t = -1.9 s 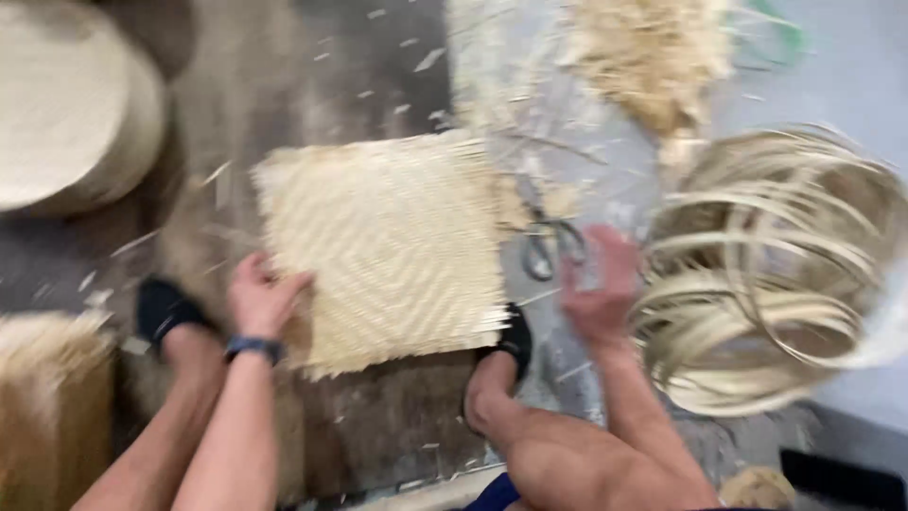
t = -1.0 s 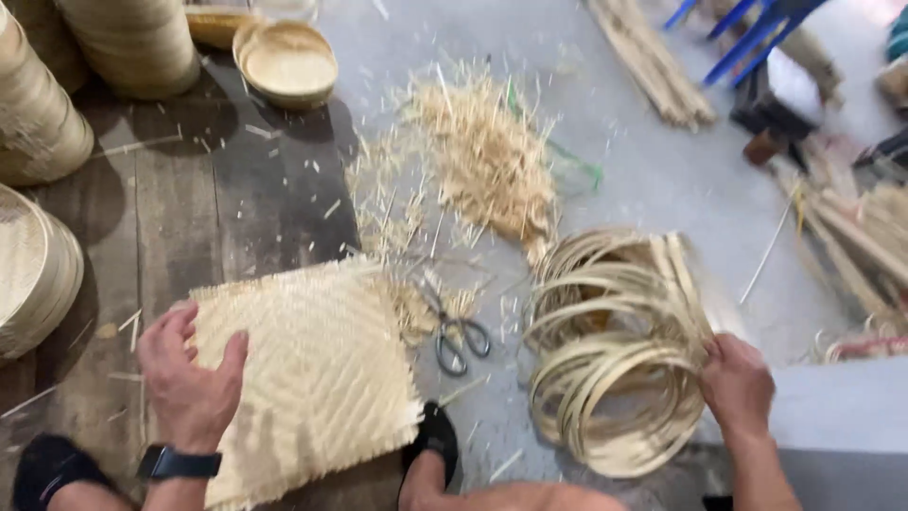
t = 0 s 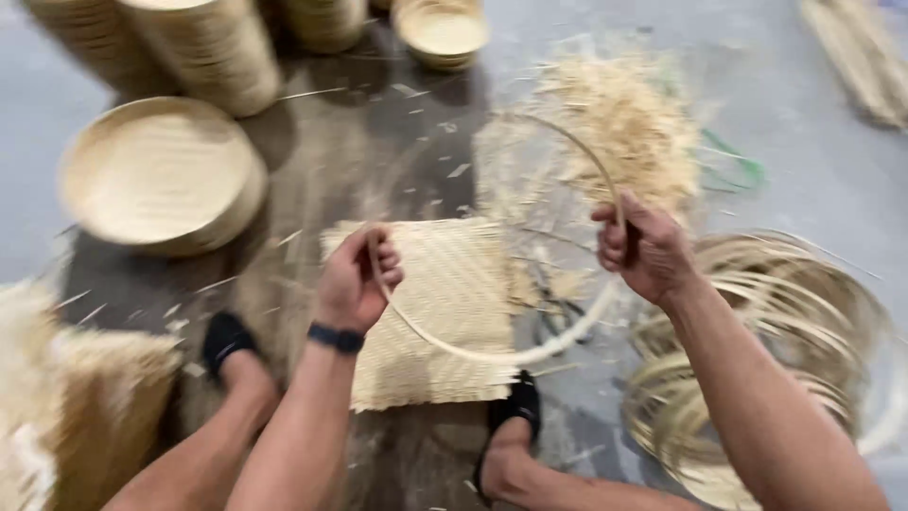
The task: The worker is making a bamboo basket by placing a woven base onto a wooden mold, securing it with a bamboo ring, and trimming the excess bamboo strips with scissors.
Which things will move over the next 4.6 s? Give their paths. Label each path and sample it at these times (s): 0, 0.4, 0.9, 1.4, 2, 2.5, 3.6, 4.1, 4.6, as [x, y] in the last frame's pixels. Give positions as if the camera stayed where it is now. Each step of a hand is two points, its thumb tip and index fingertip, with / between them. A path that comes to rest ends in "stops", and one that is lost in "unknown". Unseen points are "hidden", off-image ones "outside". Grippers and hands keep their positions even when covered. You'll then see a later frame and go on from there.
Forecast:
square woven bamboo mat: [423, 312] [423, 312] [423, 312] [423, 312] [423, 312] [423, 312] [423, 273] [417, 275] [444, 295]
thin bamboo ring: [499, 238] [475, 266] [472, 305] [451, 273] [429, 307] [429, 307] [452, 302] [442, 320] [444, 331]
left hand: [369, 228]/[384, 239] [362, 223]/[365, 247] [372, 238]/[367, 261] [336, 266]/[350, 282] [348, 319]/[342, 311] [349, 316]/[344, 314] [428, 227]/[428, 219] [425, 242]/[427, 248] [432, 241]/[430, 251]
right hand: [628, 198]/[601, 224] [565, 207]/[569, 241] [562, 235]/[580, 268] [555, 244]/[545, 275] [502, 300]/[506, 292] [503, 298]/[510, 294] [405, 384]/[405, 339] [446, 245]/[446, 239] [491, 280]/[491, 275]

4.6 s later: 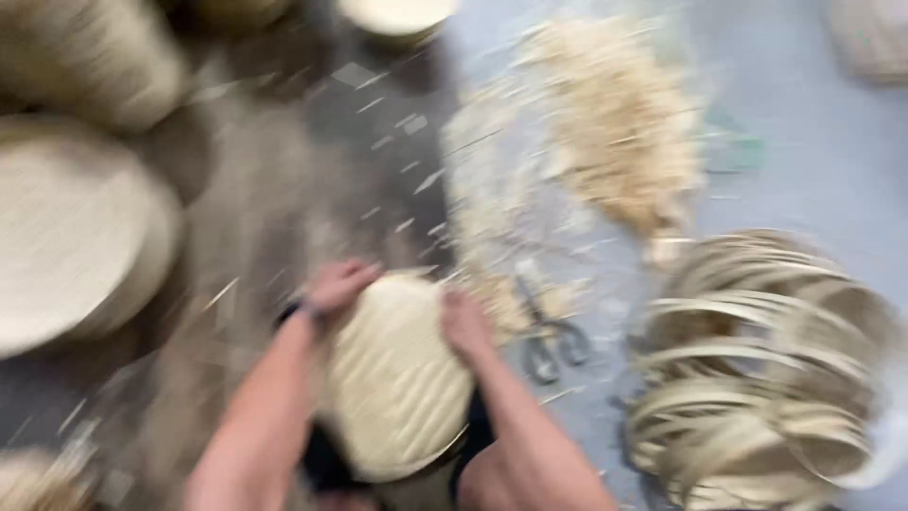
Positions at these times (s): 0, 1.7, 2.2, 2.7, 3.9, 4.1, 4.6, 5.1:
square woven bamboo mat: [400, 375] hidden [397, 374] [381, 392] [373, 419] [371, 426] [368, 423] [385, 430]
thin bamboo ring: [400, 378] hidden [372, 361] [364, 386] [363, 405] [365, 406] [359, 398] [369, 412]
round wooden mold: hidden hidden hidden [364, 384] [363, 405] [364, 404] [359, 398] [369, 410]
large metal scissors: [545, 332] [545, 332] [545, 332] [545, 332] [471, 368] [485, 379] [480, 362] [453, 358]
right hand: [448, 307]/[447, 297] [522, 395]/[521, 376] [451, 375]/[456, 361] [463, 359]/[452, 342] [475, 389]/[492, 366] [484, 394]/[507, 386] [483, 368]/[498, 358] [462, 364]/[483, 342]

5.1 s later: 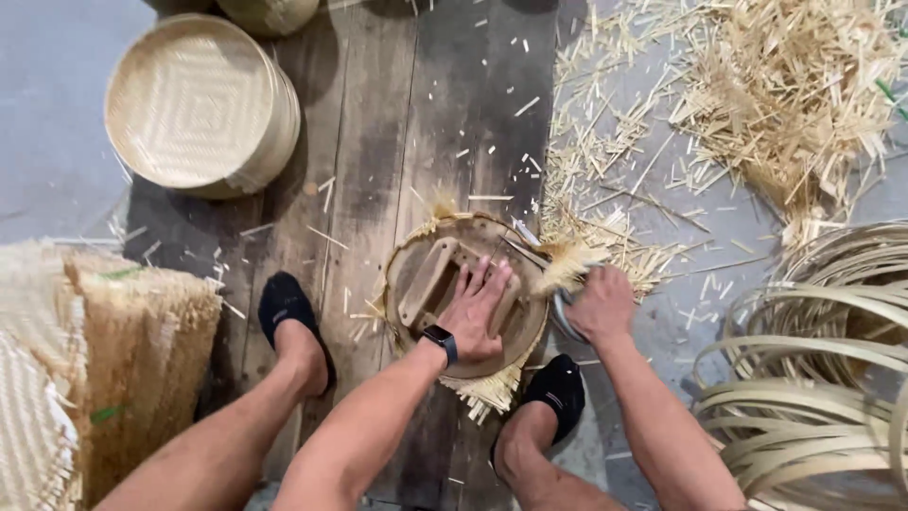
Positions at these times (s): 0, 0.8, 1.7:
square woven bamboo mat: [470, 301] [454, 281] [454, 297]
thin bamboo ring: [467, 297] [456, 281] [457, 299]
large metal scissors: [556, 277] [569, 261] [561, 259]
left hand: [496, 334]/[508, 261] [511, 302]/[466, 256] [483, 353]/[477, 281]
right hand: [566, 288]/[594, 273] [573, 283]/[594, 275] [548, 278]/[577, 269]

